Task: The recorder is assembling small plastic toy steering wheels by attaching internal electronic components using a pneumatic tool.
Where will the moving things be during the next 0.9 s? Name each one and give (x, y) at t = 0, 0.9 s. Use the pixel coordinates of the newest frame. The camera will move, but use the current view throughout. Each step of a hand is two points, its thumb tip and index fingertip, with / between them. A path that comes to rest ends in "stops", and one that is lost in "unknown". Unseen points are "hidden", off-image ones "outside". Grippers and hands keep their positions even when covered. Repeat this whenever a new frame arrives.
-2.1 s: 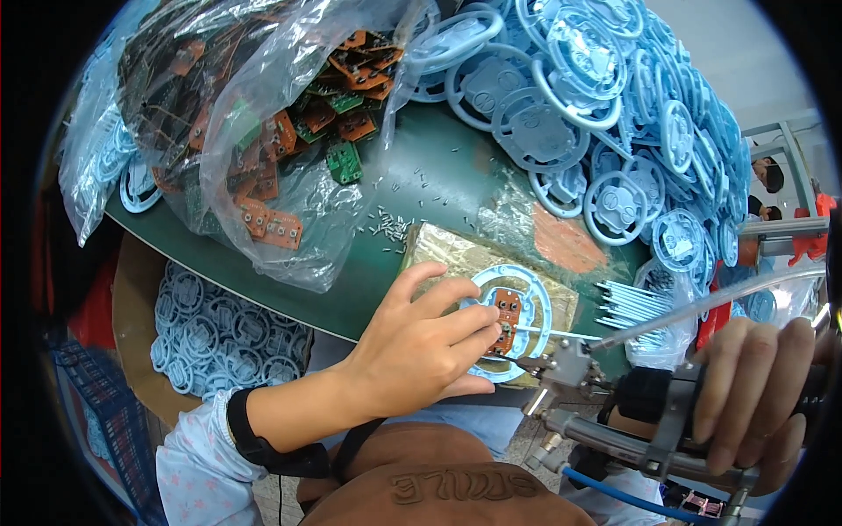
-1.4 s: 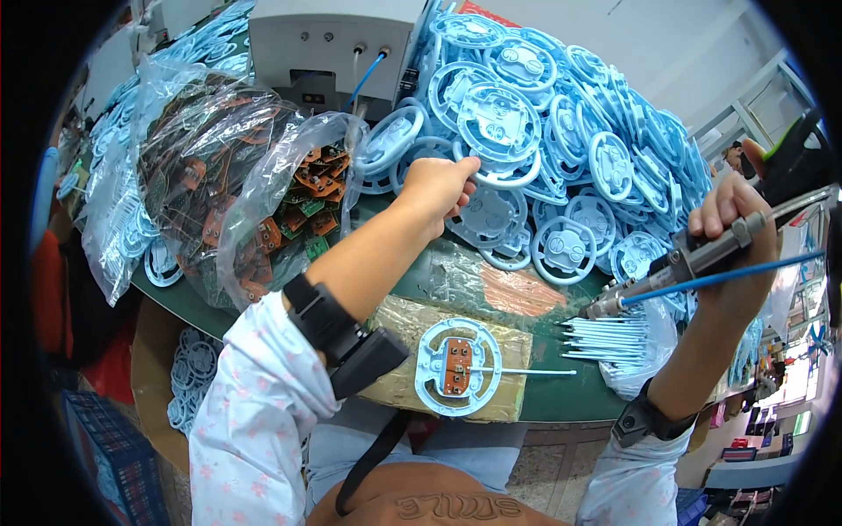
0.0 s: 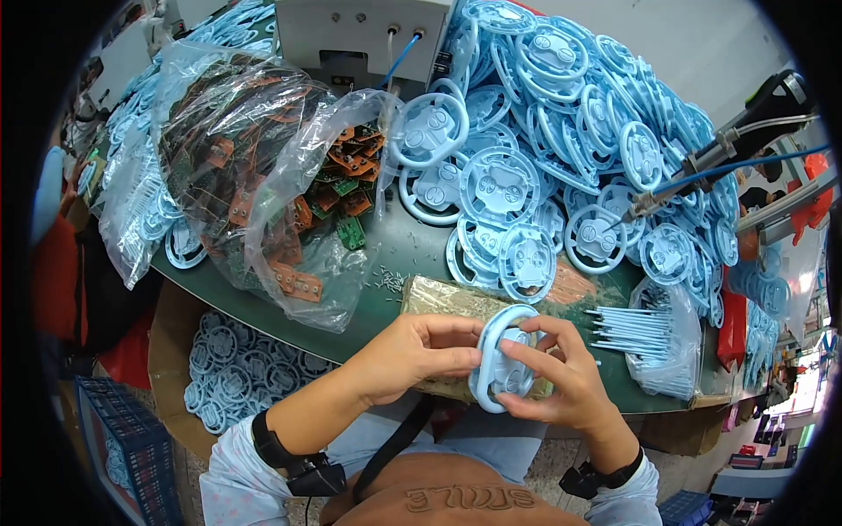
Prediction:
blue steering wheel half with circuit board and antenna: (514, 362) (529, 383)
blue steering wheel cover: (496, 355) (504, 380)
left hand: (476, 354)/(489, 335) (494, 391)/(504, 368)
right hand: (502, 398)/(501, 347) (511, 413)/(513, 379)

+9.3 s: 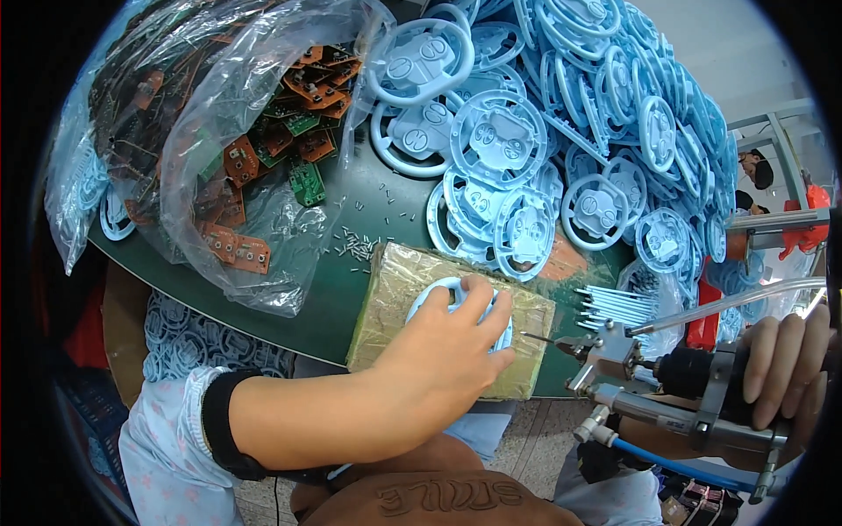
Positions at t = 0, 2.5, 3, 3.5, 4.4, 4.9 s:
pneumatic screwdriver: (691, 375) (625, 319) (678, 307) (701, 301) (691, 287) (692, 282)
blue steering wheel half with circuit board and antenna: (459, 320) (464, 337) (453, 324) hidden hidden hidden
left hand: (450, 384)/(509, 347) (441, 366)/(468, 257) (448, 438)/(408, 431) (326, 377)/(331, 345) (418, 290)/(416, 283) (411, 292)/(408, 282)

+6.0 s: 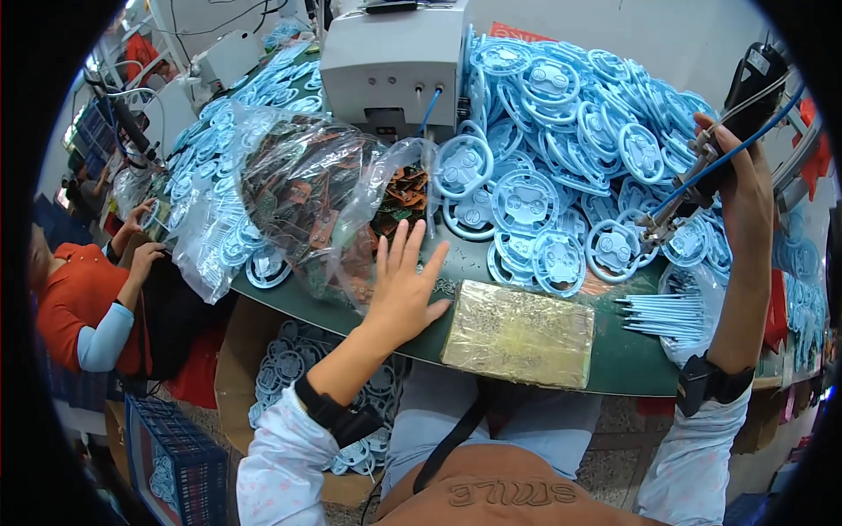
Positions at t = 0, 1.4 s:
pneumatic screwdriver: (717, 160) (679, 117)
left hand: (441, 298)/(447, 244) (438, 264)/(456, 263)
right hand: (729, 126)/(713, 107) (634, 355)/(638, 338)

